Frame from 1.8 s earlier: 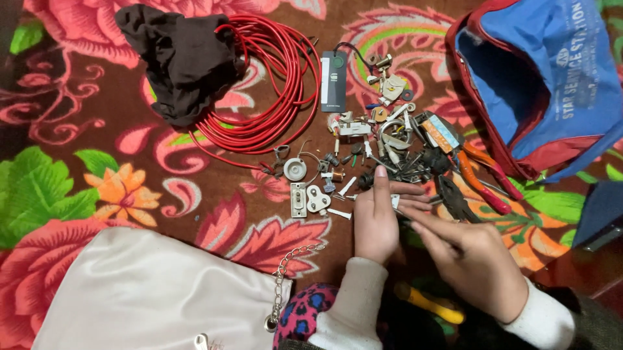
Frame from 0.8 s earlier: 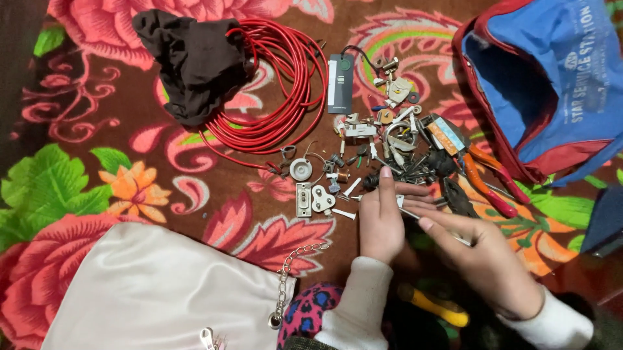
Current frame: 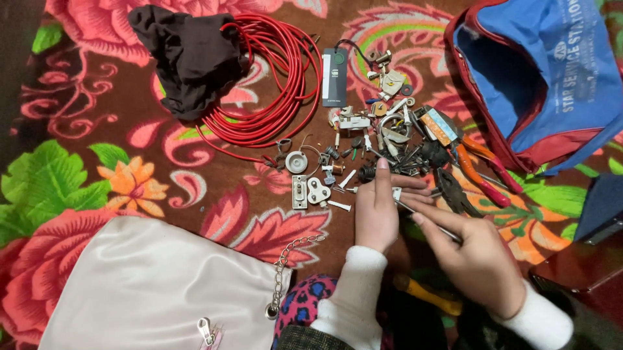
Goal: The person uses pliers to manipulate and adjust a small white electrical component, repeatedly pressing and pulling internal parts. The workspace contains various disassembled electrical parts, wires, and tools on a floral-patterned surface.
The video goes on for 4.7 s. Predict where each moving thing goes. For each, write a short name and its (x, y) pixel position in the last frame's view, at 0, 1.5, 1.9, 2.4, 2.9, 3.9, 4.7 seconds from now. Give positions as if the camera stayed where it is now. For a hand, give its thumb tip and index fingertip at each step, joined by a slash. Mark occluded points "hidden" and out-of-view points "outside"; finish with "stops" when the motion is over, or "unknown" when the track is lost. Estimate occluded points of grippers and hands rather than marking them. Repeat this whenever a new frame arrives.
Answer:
thin metal hand tool: (431, 222) (430, 211) (435, 200) (439, 210) (438, 214) (420, 205) (434, 210)
left hand: (382, 160)/(427, 189) (383, 159)/(427, 186) (381, 153)/(435, 175) (374, 152)/(429, 169) (378, 155)/(431, 180) (379, 156)/(431, 186) (380, 158)/(431, 186)
right hand: (418, 224)/(402, 201) (421, 221)/(407, 195) (444, 206)/(421, 194) (431, 216)/(416, 193) (427, 218)/(414, 193) (429, 219)/(412, 195) (425, 210)/(409, 197)

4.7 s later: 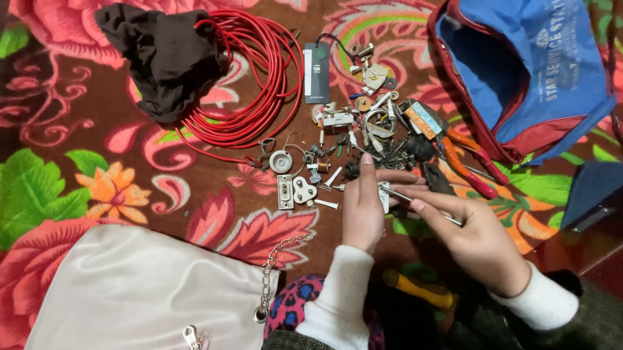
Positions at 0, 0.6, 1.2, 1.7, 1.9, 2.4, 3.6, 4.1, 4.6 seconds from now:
white adapter socket half: (383, 196) (376, 192) (376, 192) (381, 192) (384, 183) (385, 188) (385, 191) hidden hidden
thin metal hand tool: (422, 206) (389, 193) (416, 204) (420, 204) (416, 197) hidden (433, 207) hidden hidden
left hand: (366, 155)/(418, 182) (353, 152)/(409, 173) (353, 152)/(410, 167) (361, 151)/(414, 172) (407, 164)/(401, 153) (437, 181)/(378, 133) (360, 149)/(420, 149) (389, 157)/(430, 188) (401, 163)/(434, 201)
right hand: (414, 207)/(398, 194) (407, 219)/(393, 193) (408, 210)/(394, 185) (410, 208)/(395, 187) (420, 202)/(401, 188) (425, 203)/(430, 228) (426, 211)/(412, 189) (421, 223)/(407, 198) (432, 229)/(413, 206)

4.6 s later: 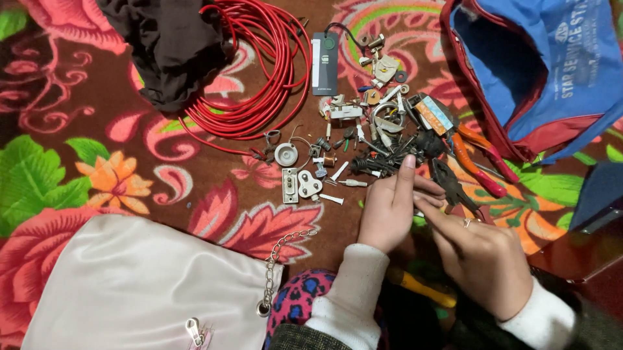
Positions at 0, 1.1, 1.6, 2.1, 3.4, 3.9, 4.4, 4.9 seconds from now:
thin metal hand tool: hidden (446, 206) (439, 200) (442, 213) (441, 211) (437, 203) (430, 207) (444, 213)
left hand: (410, 158)/(442, 198) (404, 157)/(433, 189) (392, 153)/(433, 178) (341, 145)/(403, 146) (340, 144)/(415, 157) (353, 141)/(420, 157) (363, 145)/(427, 177) (392, 158)/(431, 197)
right hand: (439, 225)/(421, 202) (430, 205)/(410, 187) (430, 203)/(417, 190) (430, 219)/(417, 194) (432, 215)/(424, 200) (428, 205)/(420, 190) (420, 213)/(411, 192) (433, 213)/(418, 206)

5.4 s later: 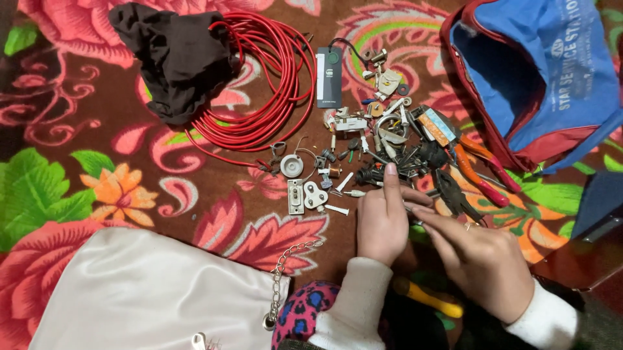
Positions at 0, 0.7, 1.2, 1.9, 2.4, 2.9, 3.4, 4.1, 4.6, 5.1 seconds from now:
white adapter socket half: hidden hidden hidden (385, 194) (350, 182) (353, 185) (371, 188) (373, 185) (372, 186) (394, 184)
white adapter plug half with pins: (350, 123) (350, 123) (350, 123) (350, 123) (350, 123) (356, 125) (378, 104) (399, 185) (385, 184) (404, 182)
thin metal hand tool: (417, 220) (438, 223) (436, 219) (421, 219) (407, 201) stops
left hand: (390, 166)/(431, 207) (384, 164)/(426, 201) (385, 165)/(429, 200) (361, 161)/(414, 187) (359, 171)/(361, 167) (358, 166)/(367, 166) (347, 162)/(369, 162) (339, 156)/(386, 141) (349, 155)/(396, 143) (381, 154)/(415, 137)
right hand: (435, 233)/(421, 213) (425, 223)/(414, 212) (429, 224)/(417, 211) (421, 227)/(406, 202) (398, 154)/(394, 128) (392, 121)/(392, 116) (397, 108)/(393, 107) (418, 189)/(431, 206) (406, 196)/(401, 182) (407, 198)/(402, 181)

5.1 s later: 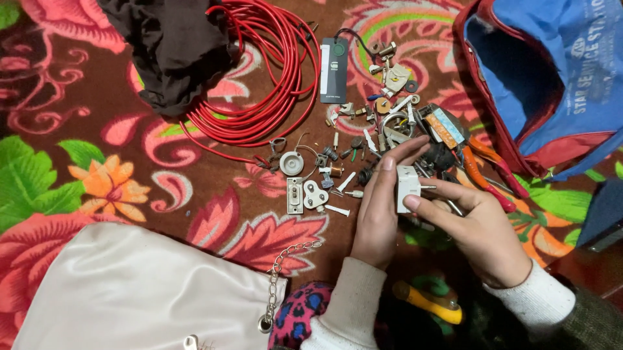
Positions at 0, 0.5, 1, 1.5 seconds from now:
white adapter socket half: (399, 189) (454, 181) (448, 176) (446, 192)
white adapter plug half with pins: (410, 189) (475, 178) (466, 173) (463, 194)
left hand: (388, 159)/(424, 141) (465, 199)/(455, 160) (456, 202)/(449, 158) (462, 215)/(466, 171)
right hand: (411, 204)/(407, 185) (467, 203)/(447, 187) (465, 203)/(467, 161) (466, 215)/(464, 171)

